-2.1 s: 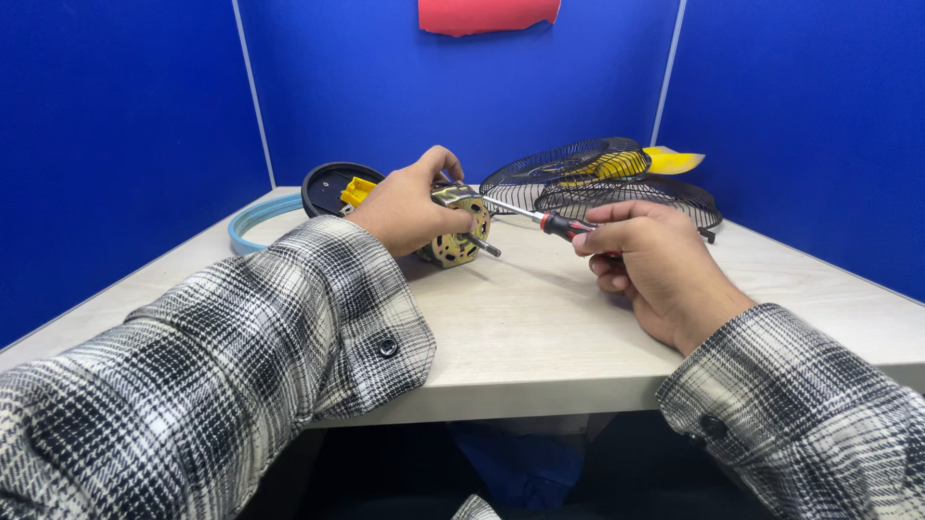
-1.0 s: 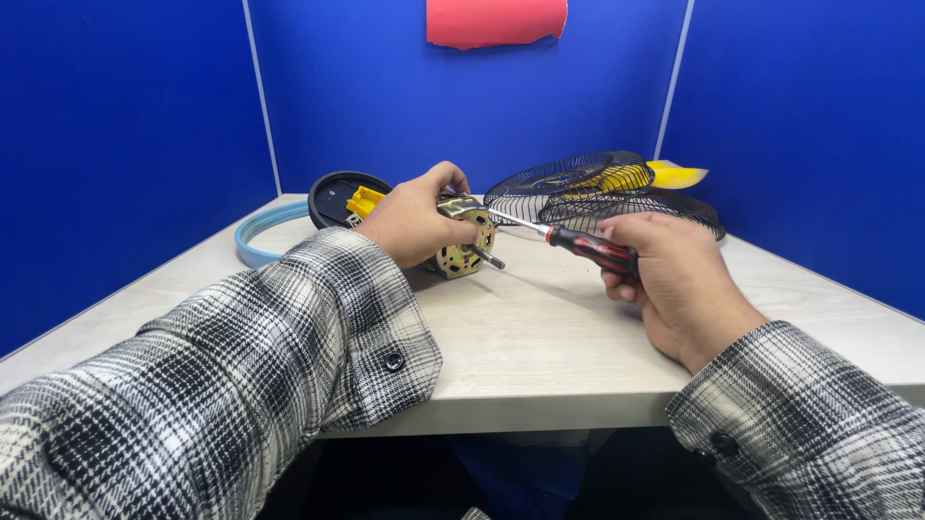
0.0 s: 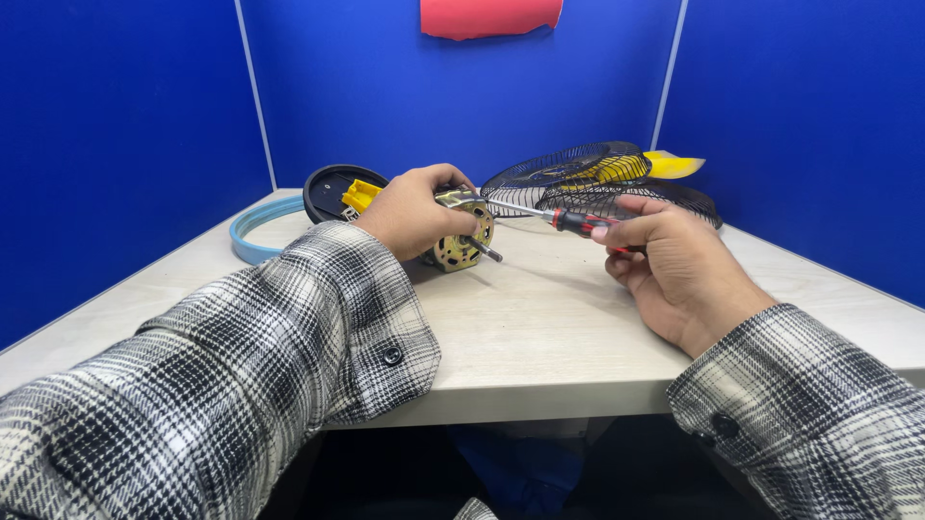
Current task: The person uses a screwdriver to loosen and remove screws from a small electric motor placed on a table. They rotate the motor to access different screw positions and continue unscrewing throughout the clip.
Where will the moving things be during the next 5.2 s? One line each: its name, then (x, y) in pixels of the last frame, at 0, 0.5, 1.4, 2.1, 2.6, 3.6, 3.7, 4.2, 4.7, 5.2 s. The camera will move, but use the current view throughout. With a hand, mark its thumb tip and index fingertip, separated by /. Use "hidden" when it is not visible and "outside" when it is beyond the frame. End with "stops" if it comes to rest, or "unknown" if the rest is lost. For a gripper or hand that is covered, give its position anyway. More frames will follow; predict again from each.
left hand: (474, 227)/(469, 204) (474, 228)/(471, 203) (475, 230)/(458, 185) (475, 230)/(464, 197) stops
right hand: (611, 230)/(612, 206) (621, 216)/(622, 234) (639, 216)/(623, 224) (617, 220)/(608, 231) (613, 225)/(601, 224) (638, 219)/(627, 214) (622, 226)/(607, 214) (638, 206)/(622, 229) (631, 209)/(610, 232) (625, 211)/(626, 222)

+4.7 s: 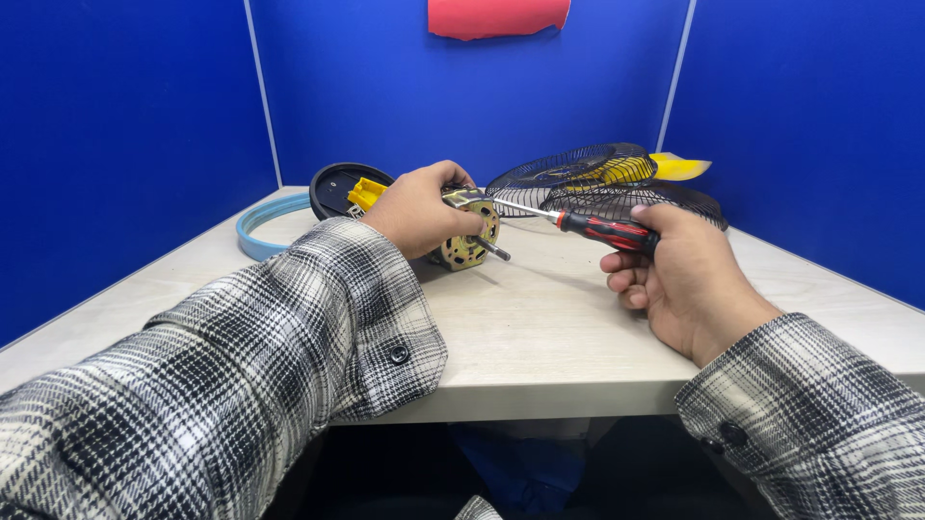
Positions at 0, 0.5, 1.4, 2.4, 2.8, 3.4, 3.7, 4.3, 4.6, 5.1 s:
red and black screwdriver: (572, 222) (572, 221) (578, 219) (575, 220) (570, 217) (571, 219) (572, 225) (608, 214) (562, 239) (536, 249)
right hand: (636, 210)/(615, 233) (630, 212)/(631, 223) (656, 216)/(637, 230) (644, 185)/(619, 216) (633, 202)/(615, 210) (633, 219)/(630, 229) (632, 206)/(618, 229) (660, 208)/(644, 222) (575, 239)/(583, 233) (512, 191)/(517, 212)

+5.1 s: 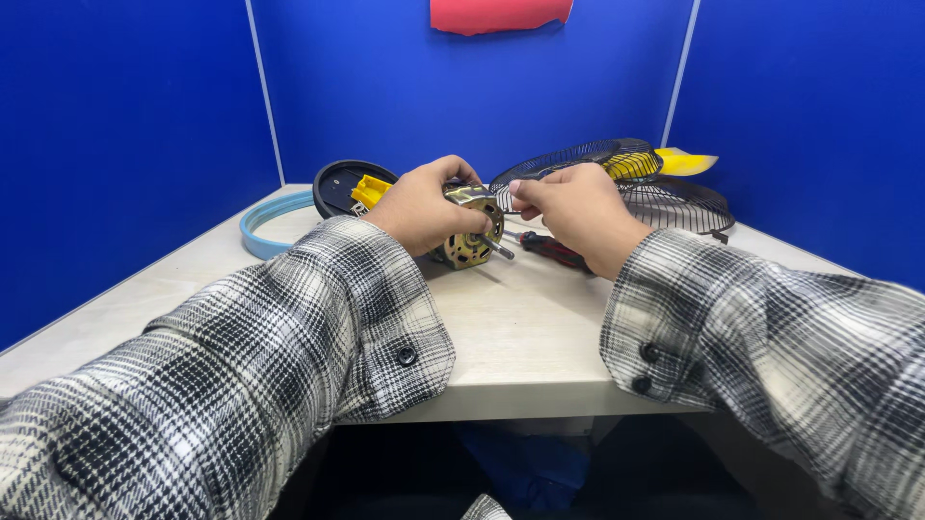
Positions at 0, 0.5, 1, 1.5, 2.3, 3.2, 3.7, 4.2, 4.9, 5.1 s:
long silver screw: (491, 195) (506, 192) (507, 193) (507, 193) (508, 194) (513, 188) hidden hidden (518, 187) (503, 176)
left hand: (486, 227)/(473, 191) (499, 230)/(482, 190) (499, 231)/(486, 193) (503, 229)/(488, 191) (500, 229)/(485, 191) (504, 230)/(493, 196) (499, 230)/(487, 195) (503, 231)/(484, 173) (483, 180)/(491, 168) (485, 165)/(486, 153)
right hand: (511, 185)/(517, 207) (513, 193)/(514, 209) (513, 198)/(513, 209) (514, 194)/(514, 206) (516, 195)/(515, 206) (522, 196)/(523, 205) (541, 190)/(537, 198) (539, 189)/(533, 197) (534, 185)/(529, 194) (520, 185)/(517, 188)

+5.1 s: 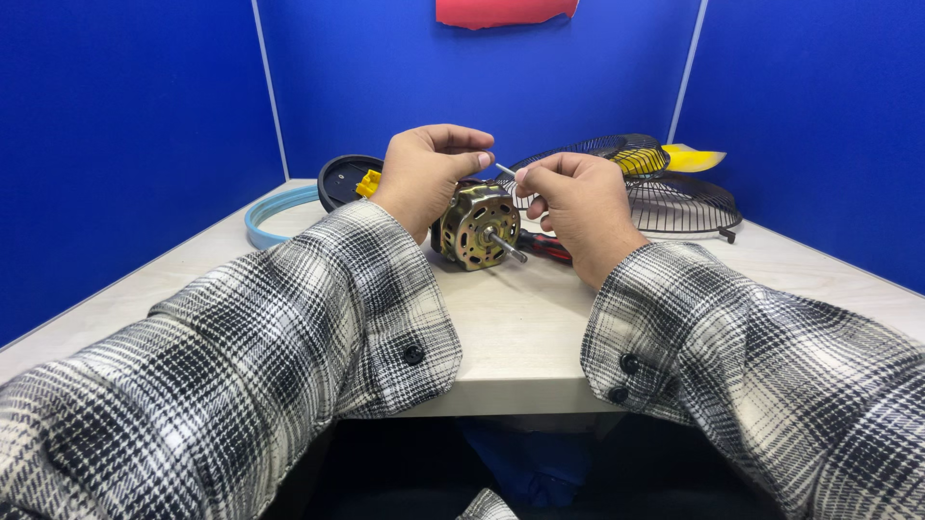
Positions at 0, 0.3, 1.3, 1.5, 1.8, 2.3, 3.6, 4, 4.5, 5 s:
left hand: (488, 159)/(490, 147) (493, 164)/(497, 156) (492, 165)/(498, 164) stops

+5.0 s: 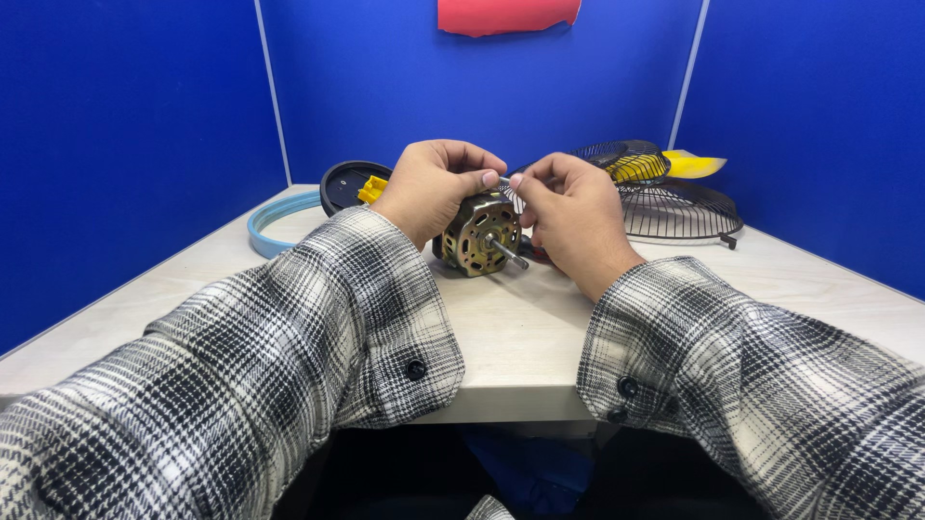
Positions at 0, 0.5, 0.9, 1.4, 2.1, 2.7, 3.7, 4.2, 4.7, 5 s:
small brass-colored electric motor: (478, 234) (478, 234) (478, 234) (478, 234) (478, 234) (478, 234) (486, 233) (481, 225) (491, 214) (488, 216)
red and black screwdriver: (533, 251) (533, 251) (533, 251) (533, 251) (533, 251) (533, 251) (542, 248) (546, 207) (527, 181) (536, 177)
left hand: (495, 173)/(502, 171) (497, 174)/(503, 170) (501, 179)/(499, 149) (498, 184)/(502, 152) (494, 168)/(501, 165) (356, 184)/(368, 185) (532, 219)/(508, 171) (503, 243)/(456, 197) (513, 257)/(453, 192) (500, 232)/(467, 182)
right hand: (515, 179)/(516, 192) (508, 186)/(516, 187) (521, 171)/(518, 184) (522, 171)/(517, 187) (524, 171)/(518, 188) (527, 164)/(523, 186) (555, 238)/(571, 229) (558, 208)/(570, 241) (540, 188)/(533, 218) (550, 182)/(539, 210)

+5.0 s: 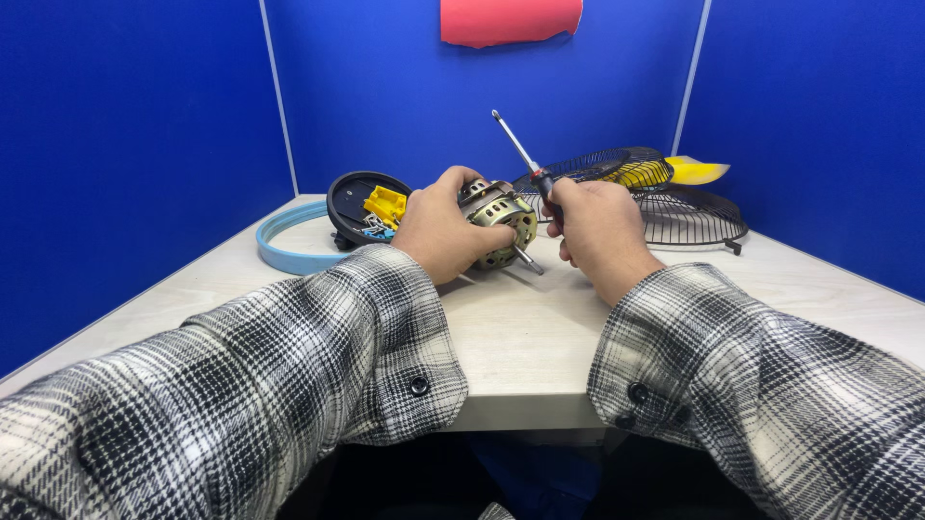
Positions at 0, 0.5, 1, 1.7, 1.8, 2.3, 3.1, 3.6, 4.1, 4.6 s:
small brass-colored electric motor: (496, 222) (485, 223) (474, 230) stops
red and black screwdriver: (543, 183) (573, 228) (575, 241) (577, 239) (578, 239) (581, 240) (583, 249) (586, 240) (578, 227) (577, 231)
left hand: (507, 238)/(475, 189) (498, 225)/(474, 168) (487, 226)/(471, 193) (488, 232)/(489, 194) (490, 231)/(489, 194) (494, 234)/(490, 197) (485, 239)/(494, 205) (489, 234)/(482, 190) (480, 230)/(473, 195) (481, 230)/(471, 195)
right hand: (557, 188)/(547, 216) (580, 223)/(588, 247) (591, 228)/(578, 266) (602, 217)/(577, 257) (602, 215)/(578, 256) (592, 223)/(562, 266) (582, 233)/(583, 274) (639, 232)/(572, 253) (625, 240)/(616, 247) (632, 219)/(634, 230)

